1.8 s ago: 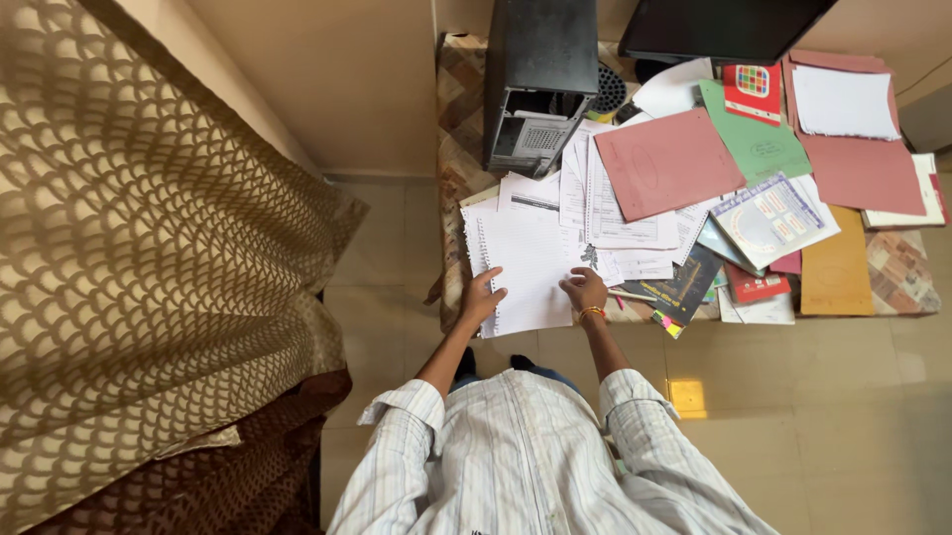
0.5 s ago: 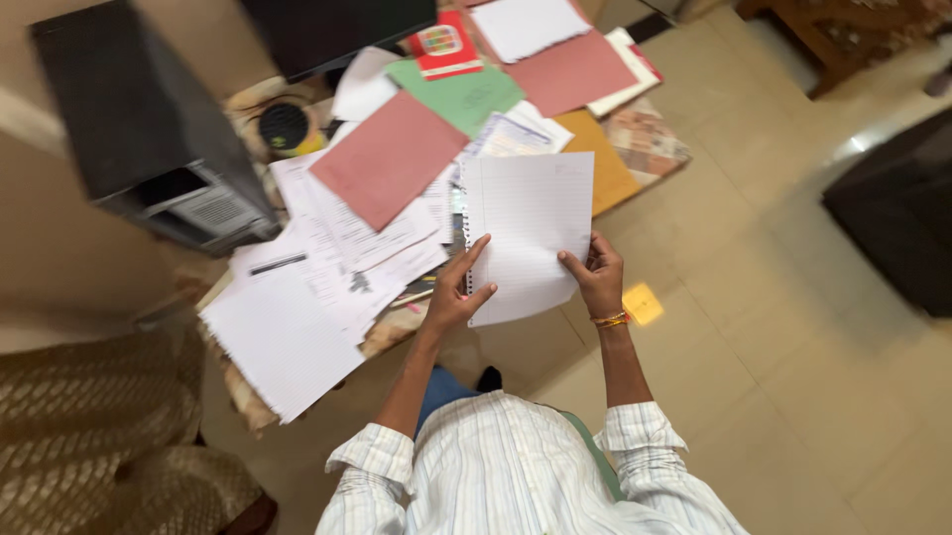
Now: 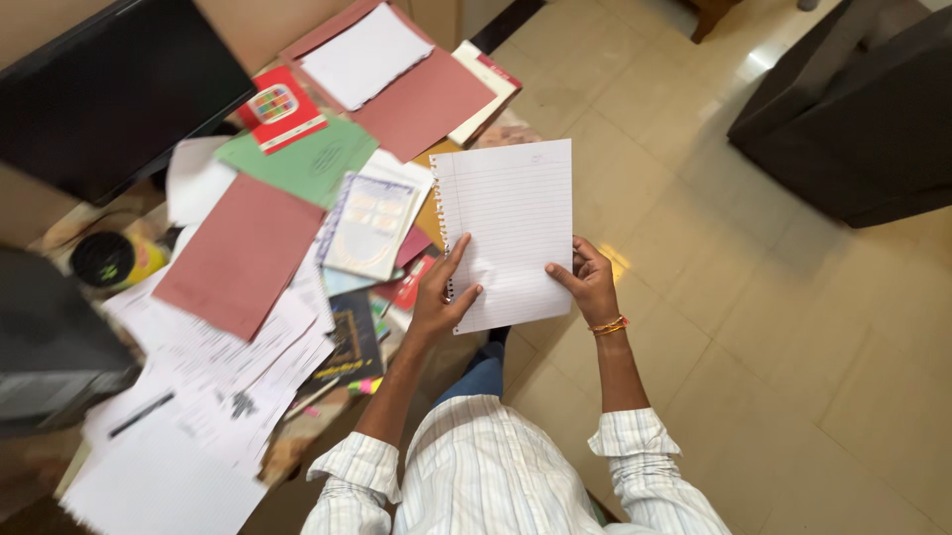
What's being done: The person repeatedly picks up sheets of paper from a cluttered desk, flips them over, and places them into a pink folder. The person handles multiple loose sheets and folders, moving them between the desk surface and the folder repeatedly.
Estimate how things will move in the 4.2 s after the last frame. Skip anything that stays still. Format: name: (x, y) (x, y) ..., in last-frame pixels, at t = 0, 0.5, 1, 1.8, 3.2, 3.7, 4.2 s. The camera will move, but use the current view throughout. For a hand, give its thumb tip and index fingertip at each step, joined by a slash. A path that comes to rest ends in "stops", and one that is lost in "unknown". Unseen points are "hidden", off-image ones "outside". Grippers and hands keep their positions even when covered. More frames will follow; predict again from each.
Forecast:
white lined sheet with torn spiral edge: (506, 233) (584, 157) (620, 100) (554, 5) (404, 75) (385, 100) (388, 100)
left hand: (481, 290)/(465, 235) (586, 137)/(585, 83) (659, 39)/(639, 6) outside outside (433, 6)/(412, 33) (439, 8)/(420, 33)
right hand: (546, 264)/(555, 239) (650, 134)/(654, 135) (714, 17)/(710, 3) outside outside outside outside

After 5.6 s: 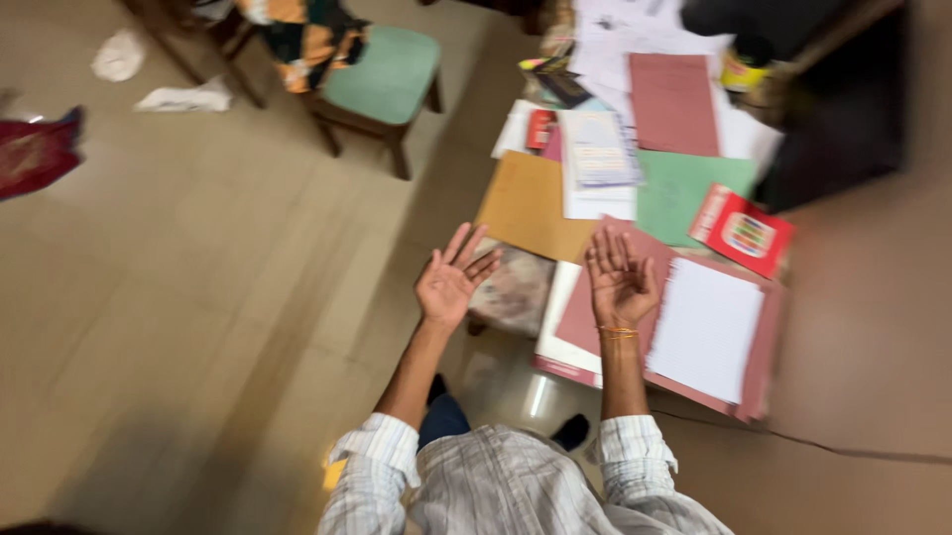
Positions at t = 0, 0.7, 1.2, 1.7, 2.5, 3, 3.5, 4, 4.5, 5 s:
left hand: (433, 249)/(467, 223) (286, 65)/(325, 53) outside outside outside outside outside outside outside outside
right hand: (652, 255)/(625, 232) (513, 93)/(494, 72) (521, 1)/outside outside outside outside outside outside outside outside

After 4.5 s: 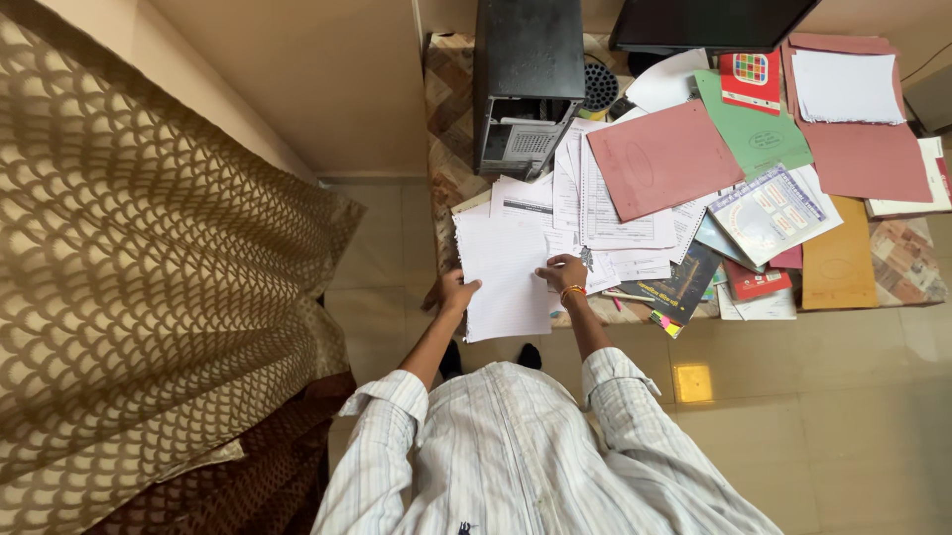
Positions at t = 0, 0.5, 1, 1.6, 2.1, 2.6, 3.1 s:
white lined sheet with torn spiral edge: (503, 273) (513, 256) (514, 246) (528, 244) (529, 248) (529, 247) (553, 239)
left hand: (485, 279)/(479, 271) (480, 259)/(470, 241) (541, 263)/(529, 258) (500, 237)/(488, 220) (500, 243)/(489, 227) stops
right hand: (535, 271)/(548, 264) (550, 253)/(558, 255) (548, 249)/(553, 249) (573, 245)/(576, 245) (551, 273)/(565, 265) (548, 279)/(568, 277) (590, 267)/(595, 264)

